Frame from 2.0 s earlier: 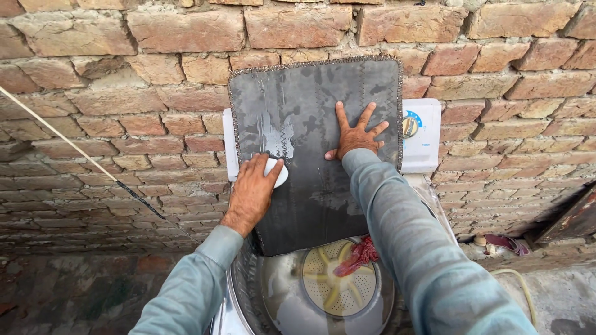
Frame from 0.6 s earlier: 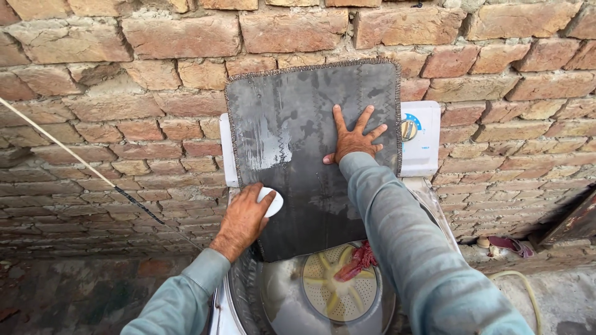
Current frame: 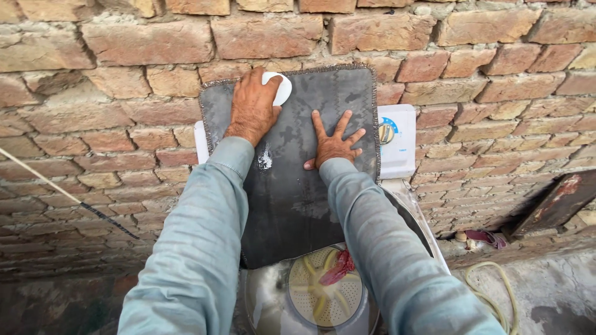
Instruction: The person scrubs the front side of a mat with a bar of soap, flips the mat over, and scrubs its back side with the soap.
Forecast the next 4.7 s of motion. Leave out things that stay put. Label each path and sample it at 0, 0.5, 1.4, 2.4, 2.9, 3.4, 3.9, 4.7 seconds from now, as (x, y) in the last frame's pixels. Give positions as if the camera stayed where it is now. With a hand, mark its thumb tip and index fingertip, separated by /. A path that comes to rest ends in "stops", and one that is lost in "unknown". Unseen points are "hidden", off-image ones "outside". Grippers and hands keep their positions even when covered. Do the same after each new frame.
white oval bar of soap: (277, 88) (286, 163) (315, 104) (278, 106) (277, 106) (213, 120) (246, 93) (274, 180)
left hand: (278, 110)/(280, 77) (285, 181)/(291, 156) (326, 121)/(320, 93) (288, 122)/(275, 96) (276, 128)/(287, 101) (226, 138)/(220, 112) (254, 117)/(246, 78) (276, 199)/(280, 171)

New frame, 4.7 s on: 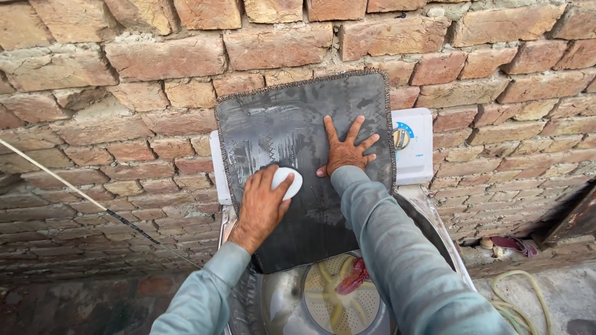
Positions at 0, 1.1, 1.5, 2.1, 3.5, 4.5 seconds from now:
white oval bar of soap: (287, 183) (235, 131) (245, 185) (228, 144) (268, 215) (298, 187)
left hand: (288, 202)/(292, 174) (248, 148)/(232, 121) (257, 201)/(244, 173) (246, 156)/(219, 126) (278, 223)/(260, 199) (312, 202)/(297, 177)

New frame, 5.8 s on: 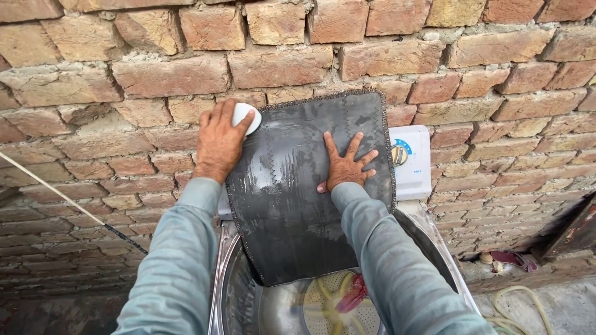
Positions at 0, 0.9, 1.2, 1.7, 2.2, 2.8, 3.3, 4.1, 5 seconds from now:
white oval bar of soap: (246, 118) (293, 139) (225, 138) (264, 133) (303, 159) (296, 159) (297, 151) (298, 162) hidden
left hand: (245, 136)/(253, 115) (299, 158)/(296, 130) (240, 150)/(226, 129) (276, 149)/(261, 124) (309, 181)/(310, 151) (303, 172)/(299, 153) (283, 154)/(292, 151) (283, 147)/(288, 138) (294, 150)/(286, 141)
right hand: (318, 192)/(328, 132) (319, 194)/(328, 133) (318, 193)/(327, 133) (317, 194)/(326, 134) (317, 192)/(327, 132) (307, 171)/(287, 139) (295, 181)/(290, 134) (298, 181)/(292, 146) (335, 312)/(333, 303)

